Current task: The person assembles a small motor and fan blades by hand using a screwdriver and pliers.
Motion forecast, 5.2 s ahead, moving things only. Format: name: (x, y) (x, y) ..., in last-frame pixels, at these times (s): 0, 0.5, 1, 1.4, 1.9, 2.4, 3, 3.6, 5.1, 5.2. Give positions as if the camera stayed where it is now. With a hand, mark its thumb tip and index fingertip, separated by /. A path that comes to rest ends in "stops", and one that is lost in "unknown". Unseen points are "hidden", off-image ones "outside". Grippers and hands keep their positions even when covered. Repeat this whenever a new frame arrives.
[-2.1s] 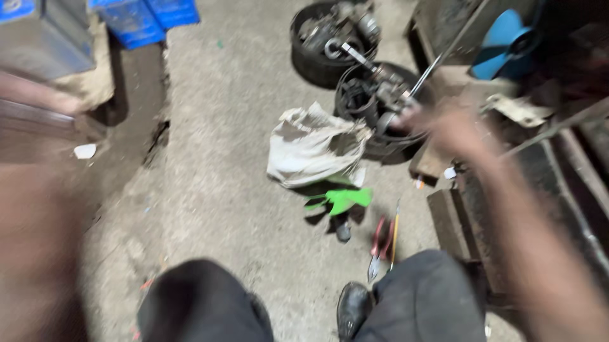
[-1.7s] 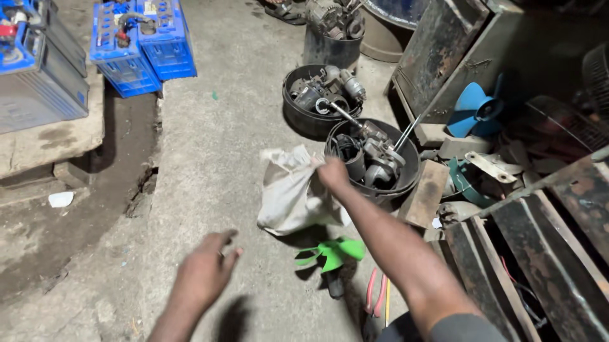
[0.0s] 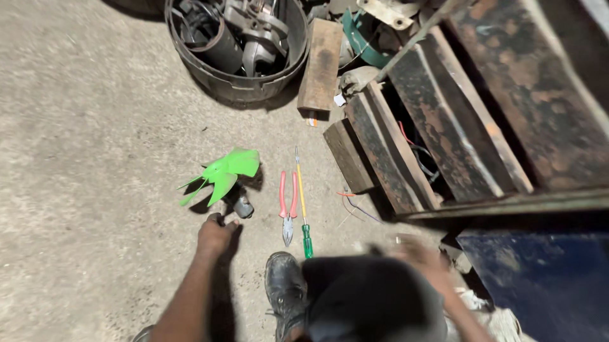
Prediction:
small motor with green fan blades: (226, 182) (231, 191) (211, 207) (185, 258) (196, 277) (218, 275) (226, 284) (227, 284) (229, 280) (229, 279)
screwdriver with green handle and yellow shaft: (303, 207) (303, 207) (273, 212) (266, 206) stops
left hand: (238, 225)/(223, 219) (255, 208)/(243, 198) (209, 213)/(224, 212) (192, 290)/(200, 288) (166, 319)/(189, 333) (195, 339)/(179, 277) outside/(182, 288) outside/(183, 291) (188, 340)/(187, 283) (189, 340)/(187, 282)
right hand: (398, 259)/(401, 240) (280, 237)/(297, 207) (274, 236)/(273, 221) (305, 193)/(303, 172) (225, 278)/(205, 246) (271, 212)/(260, 180) (252, 305)/(226, 246) (252, 303)/(229, 252) (247, 305)/(228, 254) (247, 302)/(230, 252)

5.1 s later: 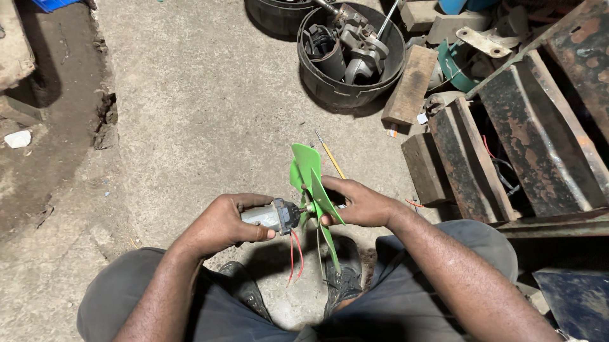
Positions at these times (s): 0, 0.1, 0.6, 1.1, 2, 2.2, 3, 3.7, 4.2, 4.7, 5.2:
small motor with green fan blades: (302, 211) (302, 210) (301, 201) (293, 173) (280, 180) (291, 184) (260, 181) (245, 203) (253, 209) (251, 211) (255, 203)
screwdriver with green handle and yellow shaft: (335, 164) (335, 164) (335, 164) (335, 164) (335, 164) (335, 164) (332, 173) (338, 192) (209, 118) outside (157, 295)
left hand: (272, 239)/(271, 203) (272, 238)/(271, 203) (276, 234)/(269, 196) (283, 204)/(267, 175) (270, 213)/(251, 178) (275, 222)/(263, 192) (355, 198)/(353, 194) (374, 213)/(370, 209) unknown
right hand: (318, 225)/(306, 188) (318, 223)/(307, 187) (322, 216)/(309, 174) (343, 186)/(327, 163) (298, 192)/(294, 171) (304, 199)/(302, 180) (284, 201)/(282, 188) (287, 195)/(281, 177) (275, 222)/(267, 193) (264, 225)/(268, 190) (269, 213)/(266, 194)

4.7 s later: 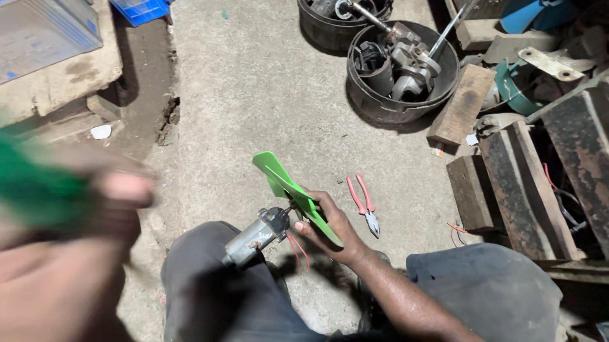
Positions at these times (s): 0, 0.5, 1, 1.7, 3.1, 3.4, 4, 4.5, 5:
small motor with green fan blades: (285, 211) (290, 204) (292, 202) (293, 204) (303, 211) stops
screwdriver with green handle and yellow shaft: (43, 190) (207, 273) (212, 269) (209, 277) (215, 131) (215, 131) (237, 100) (237, 93) (230, 101)
left hand: (98, 187)/(116, 170) (260, 257)/(240, 230) (260, 256)/(240, 224) (266, 254)/(246, 226) (71, 47)/(112, 9) (80, 57)/(124, 21) outside/(194, 11) outside (163, 14)/(170, 25)
right hand: (297, 225)/(303, 194) (302, 214)/(300, 196) (303, 214)/(302, 189) (303, 220)/(304, 189) (315, 222)/(317, 193) (316, 221)/(318, 195) (314, 224)/(314, 202) stops

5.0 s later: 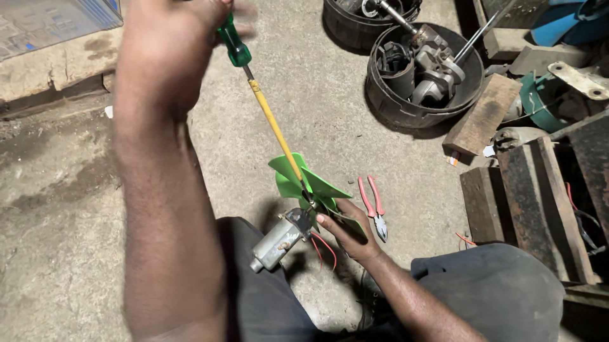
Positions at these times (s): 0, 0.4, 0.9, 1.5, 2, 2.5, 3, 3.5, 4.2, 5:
small motor with green fan blades: (308, 209) (308, 210) (343, 195) (346, 180) (334, 152) (310, 156) (314, 169) (307, 165) (316, 166) (318, 169)
screwdriver with green handle and yellow shaft: (255, 87) (258, 92) (222, 152) (261, 200) stops
pliers with pink-red handles: (374, 211) (374, 211) (374, 211) (374, 211) (374, 211) (381, 195) (430, 220) (344, 277) (345, 202) (347, 212)
left hand: outside/(207, 6) (251, 15)/outside (175, 126)/(155, 120) (304, 194)/(310, 198) (339, 182)/(339, 173) (316, 167)/(318, 162) (320, 180)/(303, 165) (325, 179)/(283, 152) (334, 187)/(306, 153) (324, 188)/(311, 158)
right hand: (319, 219)/(320, 197) (318, 220)/(317, 200) (354, 203)/(354, 183) (353, 188)/(354, 165) (368, 218)/(388, 213) (391, 200)/(398, 203) (499, 191)/(479, 180) (346, 288)/(353, 282) (363, 245)/(349, 217) (364, 238)/(353, 220)

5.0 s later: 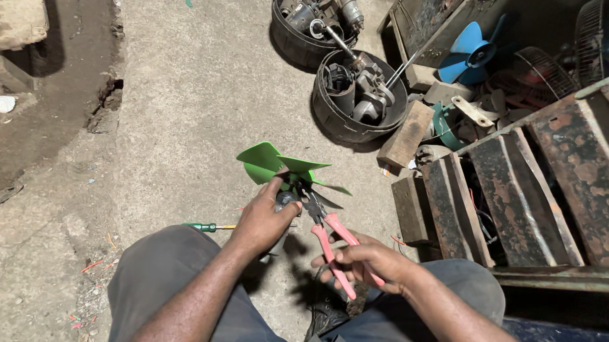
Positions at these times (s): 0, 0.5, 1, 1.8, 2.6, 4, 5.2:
pliers with pink-red handles: (329, 233) (330, 237) (330, 221) (321, 226) (327, 213) (320, 219) (319, 226)
left hand: (298, 207)/(280, 175) (297, 212)/(281, 181) (297, 204)/(277, 175) (297, 197)/(279, 170) (281, 188)/(270, 172) (306, 203)/(281, 169) (301, 200)/(284, 165)
right hand: (340, 256)/(324, 238) (346, 279)/(317, 249) (343, 257)/(344, 227) (318, 269)/(320, 231) (345, 241)/(347, 209) (326, 277)/(310, 242) (331, 270)/(313, 251)

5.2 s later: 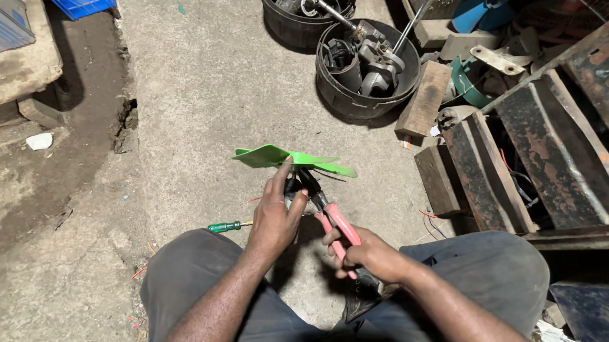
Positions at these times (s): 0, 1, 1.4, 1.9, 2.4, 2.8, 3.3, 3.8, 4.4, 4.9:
small motor with green fan blades: (293, 173) (283, 172) (309, 187) (342, 231) (332, 243) (327, 251) (327, 250) (328, 251) (345, 250) (331, 247)
screwdriver with green handle and yellow shaft: (247, 223) (247, 223) (247, 223) (247, 223) (247, 223) (247, 223) (247, 223) (247, 223) (244, 208) (120, 151)
pliers with pink-red handles: (327, 215) (338, 217) (357, 223) stops
left hand: (304, 192)/(284, 160) (284, 178)/(267, 159) (298, 191)/(305, 188) (329, 227)/(344, 233) (318, 263)/(324, 242) (320, 264)/(320, 250) (324, 273)/(320, 265) (179, 196)/(173, 183) (226, 240)/(222, 233) (175, 203)/(158, 181)
right hand: (345, 257)/(327, 240) (354, 237)/(349, 226) (369, 210)/(355, 168) (363, 249)/(342, 203) (337, 260)/(327, 231) (339, 269)/(317, 230) (331, 288)/(324, 227) (344, 265)/(337, 241) (360, 264)/(358, 255) (348, 270)/(340, 228)

